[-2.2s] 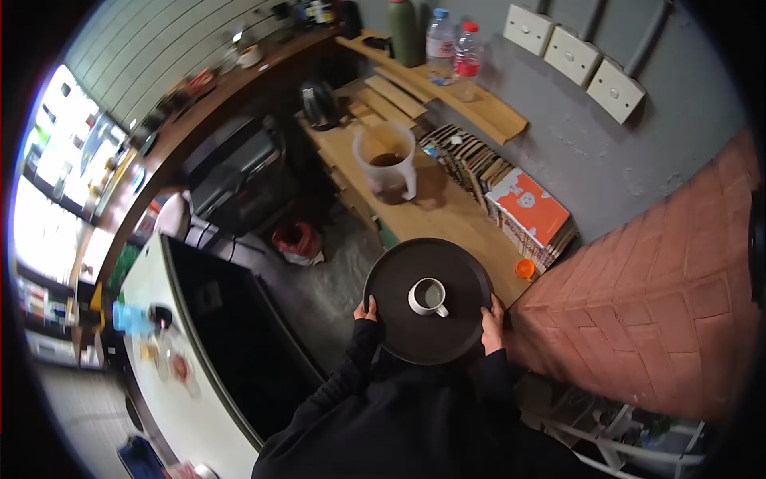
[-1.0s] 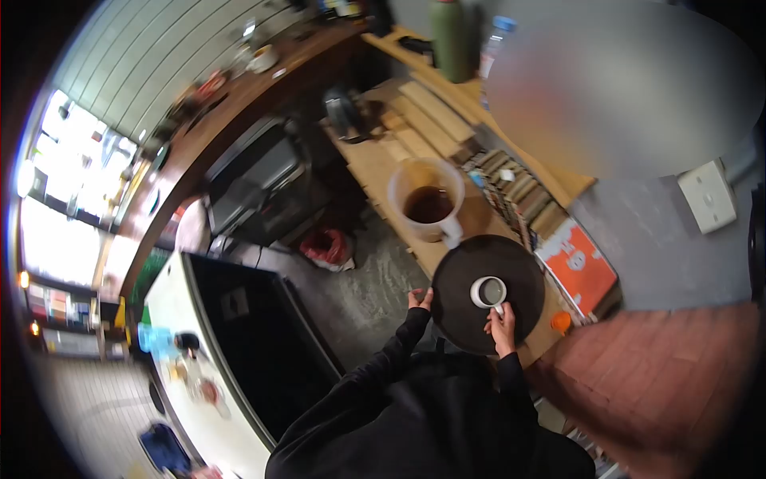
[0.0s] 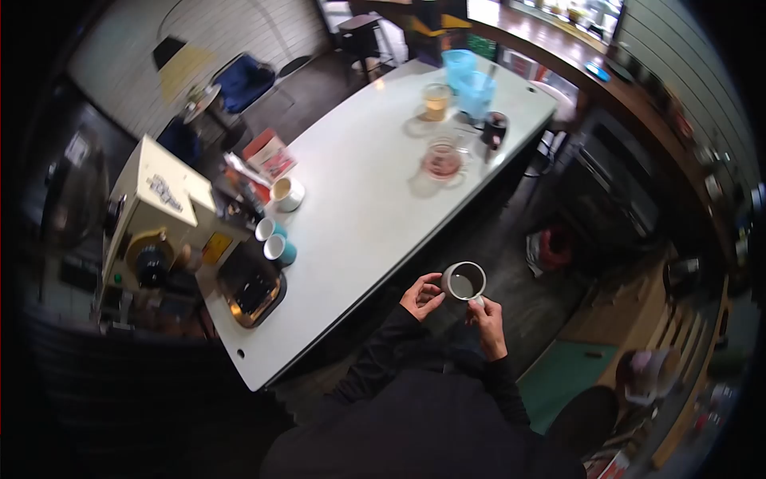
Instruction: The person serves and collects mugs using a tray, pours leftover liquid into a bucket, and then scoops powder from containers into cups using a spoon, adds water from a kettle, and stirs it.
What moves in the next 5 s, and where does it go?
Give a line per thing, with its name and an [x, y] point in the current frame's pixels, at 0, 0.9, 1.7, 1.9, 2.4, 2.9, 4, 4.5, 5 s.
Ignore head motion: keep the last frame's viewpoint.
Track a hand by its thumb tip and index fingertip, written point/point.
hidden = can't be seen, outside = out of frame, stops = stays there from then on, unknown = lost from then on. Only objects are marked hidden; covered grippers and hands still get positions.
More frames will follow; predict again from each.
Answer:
white mug with dark interior: [464, 281] [339, 197] [309, 174] stops
teal paper cup: [269, 230] [269, 230] [268, 232] [271, 236] [276, 238] [297, 233] [382, 180] [384, 181] [388, 179]
teal paper cup: [280, 249] [280, 249] [277, 248] [279, 250] [281, 251] [293, 248] [365, 186] hidden hidden
left hand: [442, 296]/[439, 276] [342, 236]/[334, 233] [275, 229]/[248, 230] [281, 231]/[250, 233] [283, 226]/[260, 235] [302, 228]/[282, 224] [389, 179]/[372, 162] [390, 183]/[372, 164] [394, 182]/[379, 161]
right hand: [473, 299]/[470, 309] [347, 194]/[352, 211] [311, 171]/[317, 187] [320, 167]/[323, 176] [330, 177]/[334, 184] [321, 219]/[312, 203] [419, 189]/[420, 179] [427, 181]/[429, 181] [444, 192]/[445, 192]

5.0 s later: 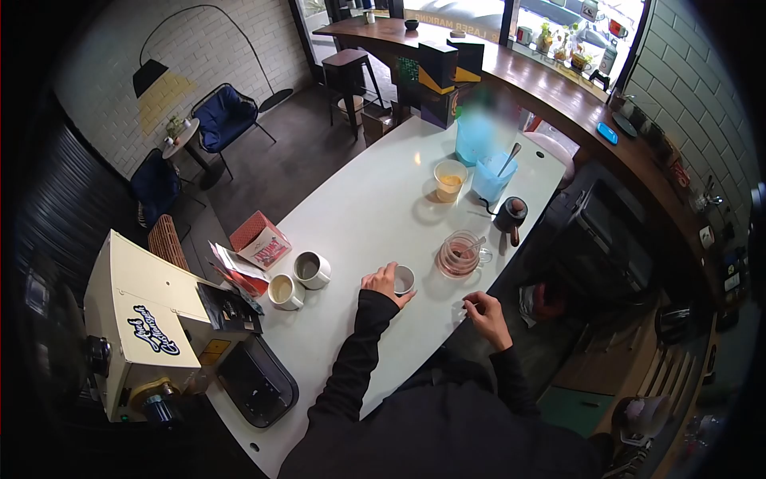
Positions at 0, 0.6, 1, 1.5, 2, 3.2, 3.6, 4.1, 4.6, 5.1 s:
teal paper cup: [402, 280] [419, 275] [425, 260] [423, 243] [422, 228] [426, 221] stops
long metal spoon: [507, 162] [507, 162] [507, 162] [507, 162] [508, 160] [508, 158] [521, 152] [523, 145] [515, 118] [481, 125]
left hand: [413, 292]/[394, 265] [430, 288]/[412, 260] [437, 267]/[412, 248] [438, 247]/[411, 233] [435, 233]/[410, 218] [440, 223]/[416, 211] [441, 221]/[418, 210] [439, 225]/[426, 211] stops
right hand: [467, 302]/[466, 300] [548, 258]/[544, 257] [541, 164]/[539, 158] [523, 141]/[525, 131] [517, 145]/[511, 149] [526, 147]/[524, 150] [554, 135]/[545, 140] [554, 132]/[544, 137] [541, 111]/[536, 113] [483, 118]/[485, 120]

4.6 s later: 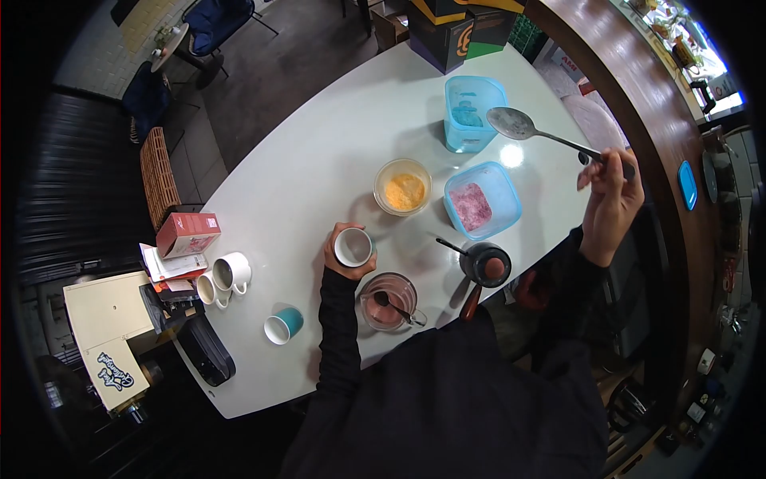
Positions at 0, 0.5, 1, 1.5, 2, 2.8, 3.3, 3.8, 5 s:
long metal spoon: [553, 138] [485, 111] [482, 106] [499, 103] [525, 102] [514, 112] [513, 114] hidden [514, 113]
right hand: [616, 155]/[603, 148] [491, 102]/[497, 104] [493, 93]/[497, 98] [532, 92]/[528, 93] [578, 98]/[569, 94] [561, 108]/[553, 105] [563, 108]/[553, 106] unknown

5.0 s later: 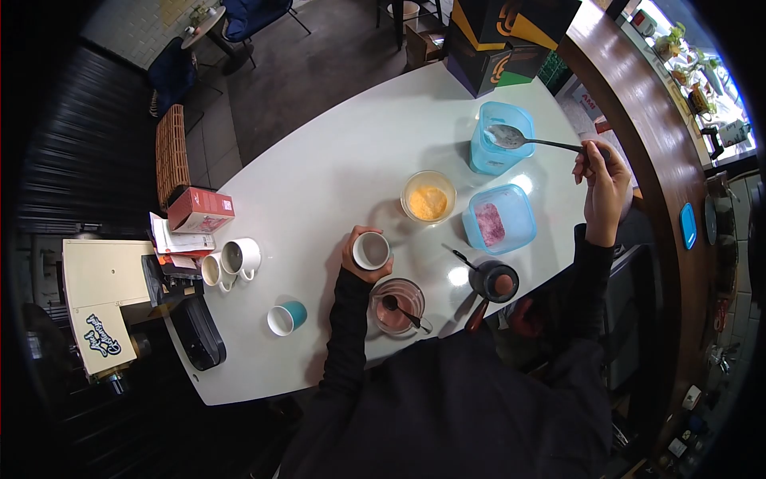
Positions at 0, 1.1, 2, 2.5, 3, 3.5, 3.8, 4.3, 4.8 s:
teal paper cup: [286, 317] [286, 317] [286, 317] [287, 308] [299, 264] [310, 253] [314, 248] [319, 244] [316, 249]
long metal spoon: [541, 143] [398, 231] [524, 148] [575, 145] [543, 138] [522, 137] [516, 135] [520, 136] [522, 135]
left hand: [389, 257]/[377, 234] [391, 256]/[372, 235] [310, 331]/[270, 306] [307, 304]/[273, 299] [323, 267]/[296, 246] [334, 255]/[307, 230] [339, 252]/[312, 229] [343, 248]/[317, 222] [340, 254]/[315, 227]
right hand: [592, 145]/[583, 141] [424, 223]/[417, 221] [584, 155]/[573, 139] [613, 148]/[606, 139] [567, 139]/[563, 135] [540, 132]/[539, 131] [533, 128]/[533, 129] [545, 129]/[542, 129] [550, 128]/[548, 129]

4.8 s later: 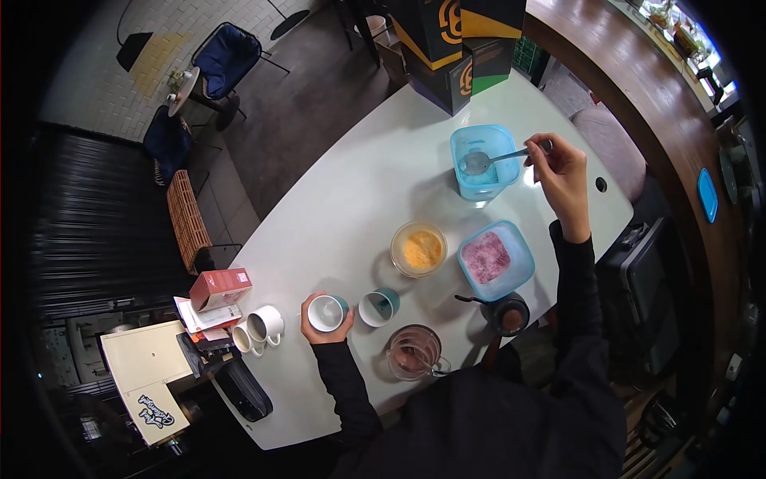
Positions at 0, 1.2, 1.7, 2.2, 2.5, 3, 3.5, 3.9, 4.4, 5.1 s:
teal paper cup: [327, 313] [330, 314] [321, 325] [319, 348] [319, 356] [328, 357] [333, 348] [335, 347] [340, 342] [334, 355]
long metal spoon: [503, 157] [517, 150] [520, 156] [373, 264] [350, 310] [491, 147] [527, 149] [510, 184] stops
left hand: [350, 313]/[319, 294] [355, 312]/[323, 297] [349, 320]/[317, 305] [349, 338]/[314, 321] [351, 345]/[314, 329] [356, 345]/[328, 332] [362, 339]/[332, 325] [366, 337]/[336, 323] [370, 332]/[337, 318] [361, 345]/[320, 319]
right hand: [529, 144]/[527, 145] [565, 140]/[555, 139] [591, 154]/[577, 149] [385, 286]/[382, 279] [345, 349]/[344, 342] [565, 183]/[547, 161] [577, 161]/[568, 143] [569, 199]/[563, 173] [508, 347]/[531, 295] [482, 359]/[525, 315]

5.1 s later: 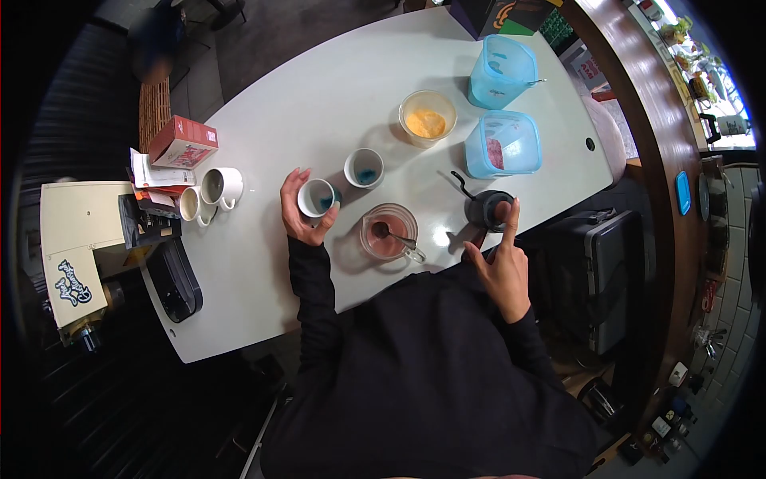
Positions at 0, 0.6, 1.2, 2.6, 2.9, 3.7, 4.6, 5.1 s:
teal paper cup: [364, 169] [364, 169] [365, 169] [399, 183] stops
black gooseneck kettle: [491, 211] [486, 198] [484, 182] [481, 176] [483, 175] [494, 173] stops
left hand: [338, 206]/[298, 170] [363, 189]/[342, 149] [375, 188]/[353, 149] [389, 205]/[396, 163] stops
right hand: [470, 246]/[524, 203] [480, 242]/[507, 192] [485, 214]/[502, 171] [477, 220]/[482, 171] [479, 220]/[482, 171] [491, 219]/[494, 170] [490, 218]/[491, 171] [487, 220]/[488, 172]

